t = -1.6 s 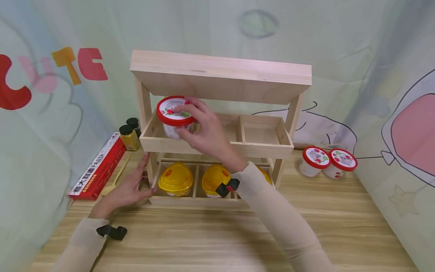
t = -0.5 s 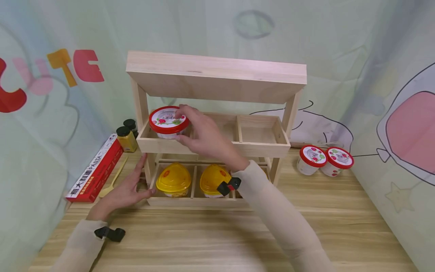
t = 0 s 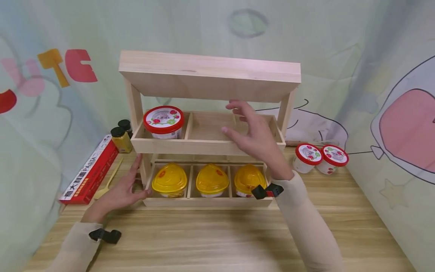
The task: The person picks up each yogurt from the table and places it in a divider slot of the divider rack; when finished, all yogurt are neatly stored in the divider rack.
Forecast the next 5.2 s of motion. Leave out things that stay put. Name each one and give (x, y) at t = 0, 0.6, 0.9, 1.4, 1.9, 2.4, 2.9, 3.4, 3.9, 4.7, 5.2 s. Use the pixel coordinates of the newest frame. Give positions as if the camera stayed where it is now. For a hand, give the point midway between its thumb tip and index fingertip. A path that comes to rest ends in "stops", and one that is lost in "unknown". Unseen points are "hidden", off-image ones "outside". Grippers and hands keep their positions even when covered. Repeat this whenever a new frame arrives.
white yogurt cup with red lid: (307, 159) (307, 159) (307, 159) (307, 159) (307, 159) (309, 157) (306, 156) (308, 154) (313, 145) (328, 123) (319, 116)
right hand: (216, 118) (265, 123) (287, 124) (308, 133) (306, 144) (302, 149) (294, 152) (297, 149) (305, 139) (319, 118) (308, 113)

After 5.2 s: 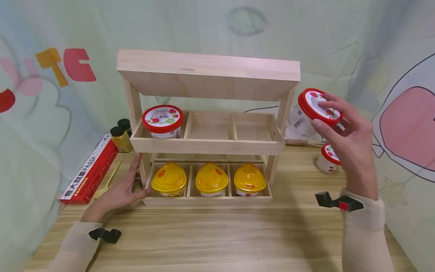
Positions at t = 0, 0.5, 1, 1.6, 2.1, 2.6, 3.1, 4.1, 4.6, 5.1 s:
white yogurt cup with red lid: (314, 113) (287, 114) (254, 113) (225, 114) (212, 117) (209, 119) (208, 124) stops
right hand: (308, 111) (281, 111) (248, 112) (218, 111) (203, 114) (199, 120) (198, 128) (250, 119) (277, 120) (304, 120)

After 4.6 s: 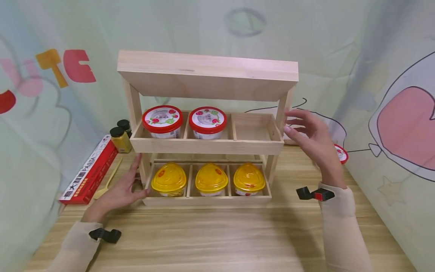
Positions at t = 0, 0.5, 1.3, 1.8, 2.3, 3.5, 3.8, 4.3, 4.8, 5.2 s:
white yogurt cup with red lid: (338, 156) (338, 156) (338, 156) (338, 156) (331, 157) (333, 143) (336, 132) (330, 114) (311, 104) (278, 110)
right hand: (275, 120) (302, 120) (329, 129) (329, 138) (323, 144) (324, 134) (325, 123) (319, 110) (302, 104) (273, 110)

